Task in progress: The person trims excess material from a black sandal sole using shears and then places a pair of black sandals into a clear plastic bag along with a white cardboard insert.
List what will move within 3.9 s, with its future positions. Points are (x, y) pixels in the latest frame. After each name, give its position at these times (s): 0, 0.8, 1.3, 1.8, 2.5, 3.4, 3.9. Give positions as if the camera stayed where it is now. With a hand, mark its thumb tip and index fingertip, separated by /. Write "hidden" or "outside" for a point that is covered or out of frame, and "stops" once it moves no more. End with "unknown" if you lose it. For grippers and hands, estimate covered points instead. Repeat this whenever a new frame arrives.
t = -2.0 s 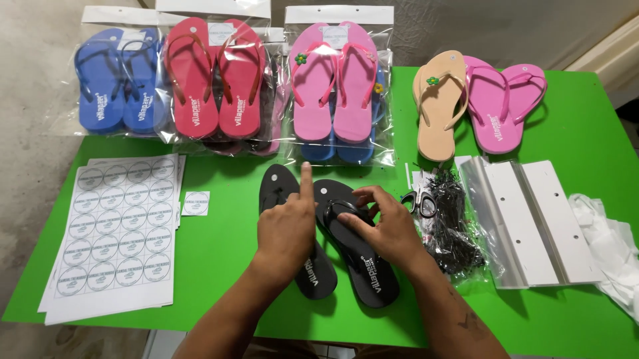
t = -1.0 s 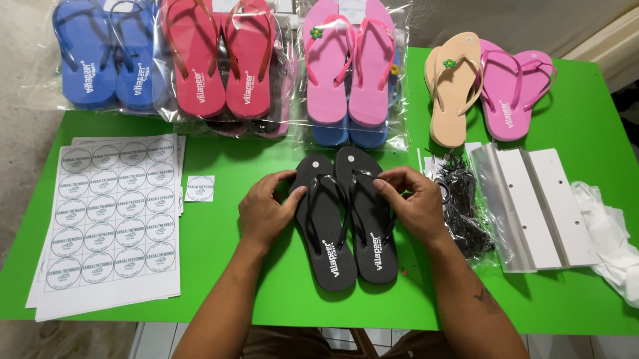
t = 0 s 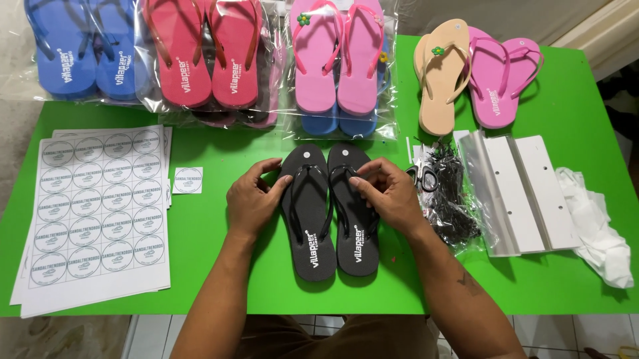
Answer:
black flip-flop (right foot): (353, 209) (378, 196) stops
thin black tag fastener: hidden hidden hidden hidden hidden (445, 145) (457, 125)
left hand: (288, 178)/(279, 163) (285, 171)/(281, 161) (271, 166)/(267, 153) (394, 169)/(411, 165) (425, 151)/(421, 147) (442, 141)/(443, 141) (461, 103)/(454, 104)
right hand: (354, 180)/(358, 173) (435, 146)/(441, 145) (455, 139)/(459, 144) (422, 154)/(435, 146) (435, 157)/(443, 143) (443, 156)/(443, 153) (438, 156)/(442, 158)

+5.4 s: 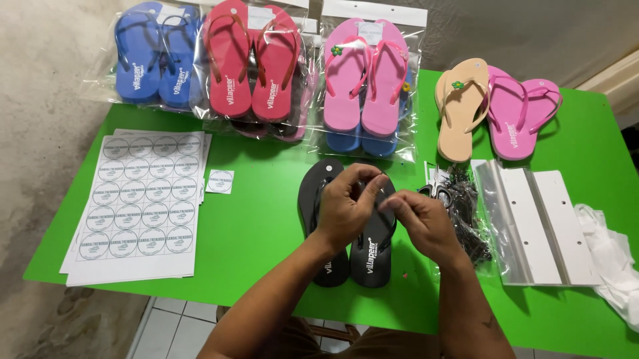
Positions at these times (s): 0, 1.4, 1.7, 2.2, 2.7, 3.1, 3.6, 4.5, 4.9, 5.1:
black flip-flop (left foot): (316, 214) (316, 214) (316, 214) (327, 222) stops
thin black tag fastener: (383, 191) (376, 192) (375, 195) (352, 201) (351, 204) (357, 199) (361, 195) stops
left hand: (384, 178)/(381, 178) (372, 187)/(370, 185) (366, 188)/(363, 187) (347, 215)/(348, 198) (348, 207)/(345, 204) (348, 195)/(347, 194) (349, 193)/(349, 178) (353, 194)/(357, 175) stops
right hand: (388, 199)/(379, 212) (381, 206)/(381, 181) (382, 201)/(381, 195) (363, 201)/(362, 207) (358, 201)/(359, 202) (370, 201)/(373, 198) (368, 199)/(378, 186) (368, 200)/(375, 188) (367, 201)/(371, 194) (365, 205)/(369, 196)

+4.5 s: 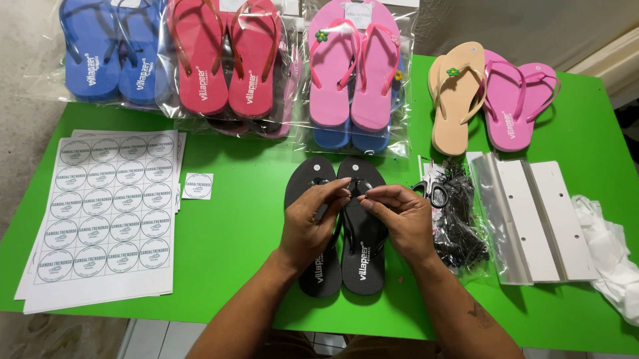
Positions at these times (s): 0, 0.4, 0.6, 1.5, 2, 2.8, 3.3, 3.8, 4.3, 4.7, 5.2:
left hand: (345, 199)/(349, 179) (347, 200)/(350, 177) (346, 200)/(351, 178) (350, 202)/(355, 182) (349, 202)/(354, 182) (344, 199)/(354, 172) (343, 200)/(356, 174) (350, 198)/(349, 180) (349, 198)/(346, 197) stops
right hand: (362, 203)/(368, 190) (360, 204)/(365, 196) (358, 208)/(362, 199) (356, 208)/(359, 199) (359, 202)/(360, 197) (356, 203)/(356, 198) (358, 204)/(356, 202) (360, 200)/(359, 198) stops

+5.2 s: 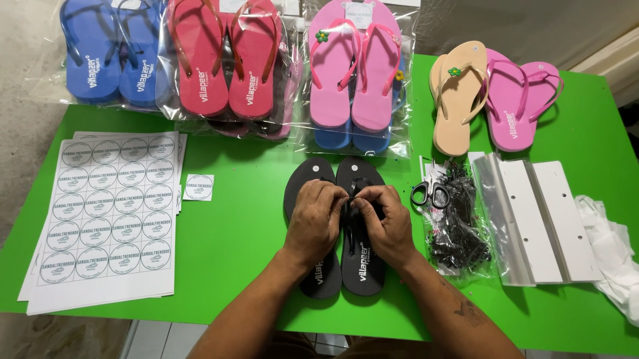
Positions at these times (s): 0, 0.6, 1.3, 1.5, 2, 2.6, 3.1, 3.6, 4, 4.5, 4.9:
black flip-flop (right foot): (361, 226) (367, 226) (391, 226) stops
clear plastic bag with white header: (516, 220) (516, 220) (516, 220) (516, 220) (518, 223) (519, 222) (526, 217) (522, 207) (520, 206) (608, 155) outside
left hand: (345, 197)/(344, 197) (348, 198)/(346, 197) (351, 202)/(347, 195) (351, 202)/(349, 197) (349, 202)/(348, 198) (350, 202)/(348, 198) (349, 201)/(349, 198) (502, 221)/(495, 216) (505, 196)/(500, 194) (591, 113)/(589, 113) outside
right hand: (359, 198)/(359, 198) (356, 202)/(357, 198) (564, 201)/(572, 198) (543, 213)/(583, 215) (513, 211)/(541, 220) (510, 217)/(537, 207) (547, 204)/(557, 209) (526, 198)/(539, 213) (513, 213)/(510, 205) (595, 259)/outside (493, 203)/(514, 199)

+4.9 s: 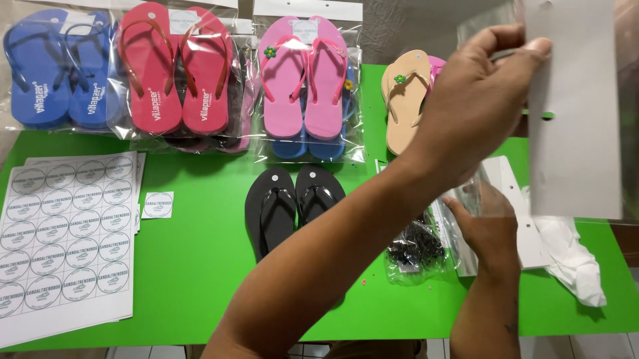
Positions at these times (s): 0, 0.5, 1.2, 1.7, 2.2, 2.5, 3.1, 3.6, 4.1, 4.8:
clear plastic bag with white header: (549, 115) (294, 138) (219, 158) (223, 168) (315, 161) (334, 199) (335, 196) (341, 191) (351, 181) (347, 176)
stack of clear bags with white headers: (491, 217) (478, 211) (471, 214) (477, 216) stops
left hand: (544, 43)/(545, 40) (250, 127)/(259, 114) (192, 166)/(194, 163) (199, 173)/(187, 176) (330, 200)/(291, 164) (279, 213)/(284, 162) (266, 177)/(257, 172) (259, 200)/(259, 176) (263, 188)/(280, 155) (245, 158)/(244, 141)
right hand: (445, 199)/(464, 194) (500, 188)/(550, 184) (481, 206)/(501, 184) (522, 181)/(556, 174) (363, 197)/(360, 182) (398, 208)/(393, 199) (410, 172)/(398, 170) (420, 172)/(413, 162) (429, 169)/(423, 175) (434, 165)/(439, 153)

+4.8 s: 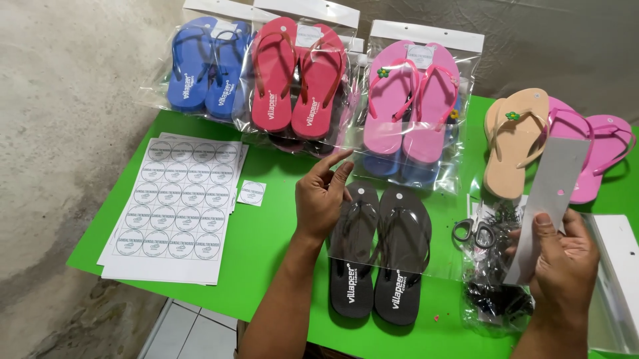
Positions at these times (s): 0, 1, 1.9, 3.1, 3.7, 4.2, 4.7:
black flip-flop (right foot): (402, 255) (402, 255) (400, 253) (403, 253) (402, 255) (401, 264) (406, 285)
clear plastic bag with white header: (444, 204) (307, 228) (304, 234) (300, 231) (298, 225) (296, 229) (290, 232)
left hand: (352, 168)/(352, 151) (227, 178)/(224, 185) (384, 298)/(359, 250) (358, 279)/(360, 245) (356, 286)/(357, 247) (352, 295)/(354, 255) (368, 285)/(358, 274)
right hand: (541, 213)/(547, 202) (381, 243)/(376, 230) (425, 230)/(420, 218) (458, 218)/(432, 211) (405, 197)/(418, 196) (374, 206)/(369, 192) (435, 227)/(442, 209)

